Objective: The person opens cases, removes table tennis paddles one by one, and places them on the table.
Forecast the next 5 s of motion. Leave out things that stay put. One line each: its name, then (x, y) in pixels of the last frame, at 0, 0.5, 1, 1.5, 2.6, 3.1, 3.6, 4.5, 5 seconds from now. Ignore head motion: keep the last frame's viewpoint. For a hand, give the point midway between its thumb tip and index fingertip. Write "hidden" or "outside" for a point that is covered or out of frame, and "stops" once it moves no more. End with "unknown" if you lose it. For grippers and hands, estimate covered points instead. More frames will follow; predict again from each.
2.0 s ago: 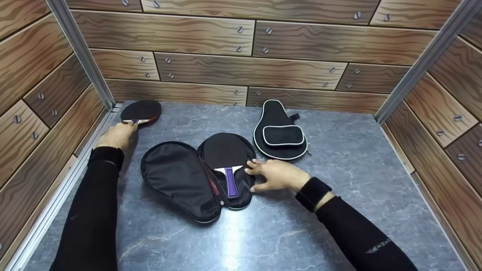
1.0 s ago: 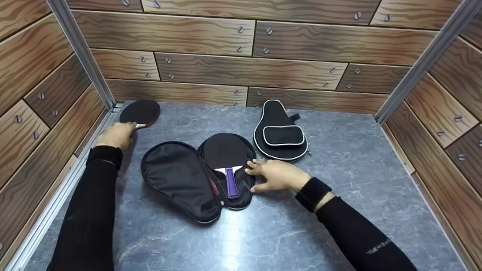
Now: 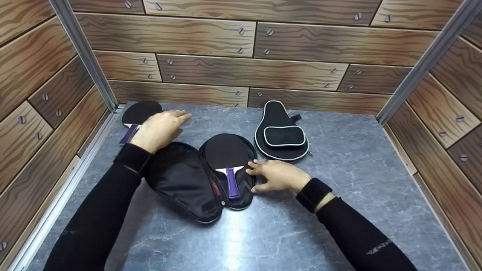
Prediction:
black table tennis paddle with purple handle: (227, 160) (227, 160) (227, 160) (227, 160) (227, 153) (226, 149) (226, 143) (221, 135) (205, 122)
left hand: (195, 127) (223, 145) (240, 166) (243, 186) (244, 186) (244, 177) (241, 166) (219, 140) (203, 128)

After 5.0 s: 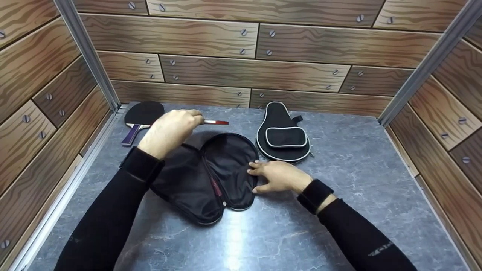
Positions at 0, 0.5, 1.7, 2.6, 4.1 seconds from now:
black table tennis paddle with purple handle: (208, 122) (190, 120) (177, 123) stops
left hand: (205, 128) (189, 128) (175, 146) (180, 143) (179, 142)

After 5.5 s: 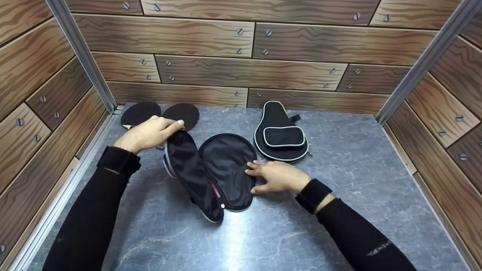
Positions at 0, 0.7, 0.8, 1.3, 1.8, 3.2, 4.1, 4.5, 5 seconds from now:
red paddle case with black lining: (208, 175) (215, 173) (216, 173) (220, 168) (222, 166) (182, 171) (176, 163) stops
left hand: (192, 132) (203, 128) (203, 128) (218, 148) (222, 148) (199, 154) (212, 139) (227, 133) (247, 134)
right hand: (257, 184) (256, 184) (257, 184) (256, 184) (254, 184) (261, 177) (275, 154) (294, 142) (299, 145)

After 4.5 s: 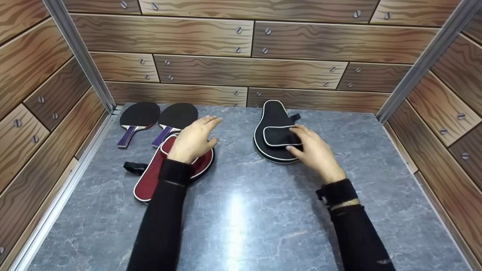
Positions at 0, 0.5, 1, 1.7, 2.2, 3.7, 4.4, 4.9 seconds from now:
black paddle case with white piping: (279, 134) (279, 134) (277, 134) (268, 135) (262, 137) (264, 145) (260, 143) (261, 142)
left hand: (226, 133) (247, 134) (258, 139) (266, 145) (266, 148) (271, 153) (267, 147) (266, 146)
right hand: (294, 141) (299, 144) (297, 145) (288, 149) (281, 152) (300, 161) (296, 166) (288, 176)

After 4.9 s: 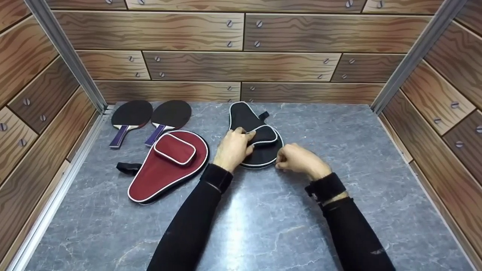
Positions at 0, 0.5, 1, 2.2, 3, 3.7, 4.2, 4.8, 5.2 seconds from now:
black paddle case with white piping: (255, 138) (255, 138) (259, 143) (270, 152) (268, 148) (260, 138) (260, 137) (259, 137) (263, 136)
left hand: (261, 141) (264, 144) (277, 152) (257, 156) (254, 148) (248, 141) (247, 141) (249, 143) (256, 148)
right hand: (284, 171) (287, 166) (303, 159) (313, 154) (310, 152) (301, 155) (294, 161) (283, 162) (292, 154)

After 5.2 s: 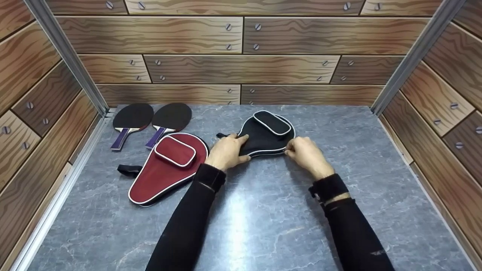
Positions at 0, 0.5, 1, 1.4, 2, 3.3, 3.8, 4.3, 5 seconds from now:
black paddle case with white piping: (263, 138) (267, 137) (267, 137) (267, 137) (263, 141) (251, 147) (247, 152) (247, 151) (247, 142)
left hand: (255, 150) (265, 161) (267, 162) (268, 161) (275, 170) (269, 161) (272, 163) (271, 160) (273, 150)
right hand: (292, 155) (299, 151) (292, 152) (282, 158) (286, 155) (280, 157) (280, 158) (285, 156) (295, 157)

